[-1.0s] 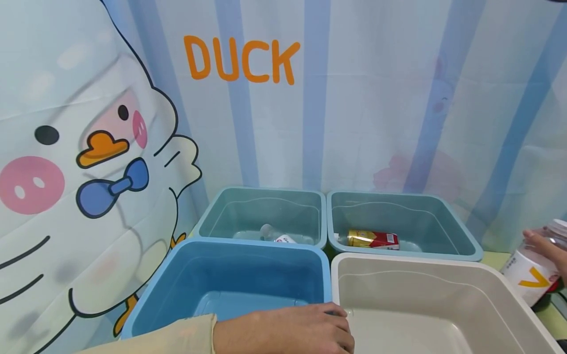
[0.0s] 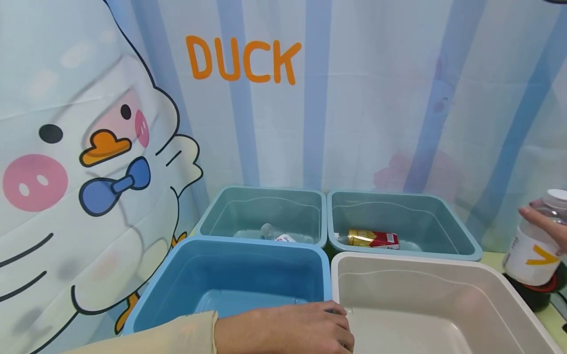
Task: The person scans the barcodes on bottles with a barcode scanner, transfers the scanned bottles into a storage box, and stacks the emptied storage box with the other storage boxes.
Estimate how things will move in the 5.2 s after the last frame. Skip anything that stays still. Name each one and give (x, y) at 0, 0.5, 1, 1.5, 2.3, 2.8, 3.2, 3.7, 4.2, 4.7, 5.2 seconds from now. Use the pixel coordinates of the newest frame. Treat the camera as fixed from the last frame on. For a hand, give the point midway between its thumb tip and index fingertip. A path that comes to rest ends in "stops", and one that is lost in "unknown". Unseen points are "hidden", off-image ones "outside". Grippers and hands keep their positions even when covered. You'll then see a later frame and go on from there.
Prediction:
clear bottle with white label and yellow V: (538, 243) (517, 217) (476, 205) (434, 199) (375, 193) (326, 194) (301, 206) (281, 210) (274, 212) (277, 239) (277, 239)
right hand: (514, 202) (483, 183) (446, 174) (409, 176) (341, 179) (299, 190) (279, 200) (260, 205) (255, 210) (259, 205) (283, 203)

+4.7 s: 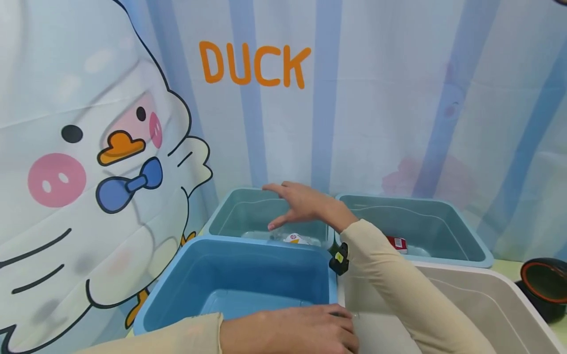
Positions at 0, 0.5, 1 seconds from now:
right hand: (266, 206) (290, 205) (343, 210)

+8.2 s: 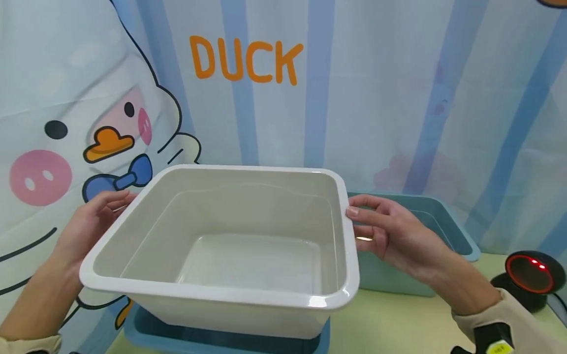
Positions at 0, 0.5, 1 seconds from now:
white plastic storage box: (235, 248) (229, 267) hidden
right hand: (342, 210) (331, 233) unknown

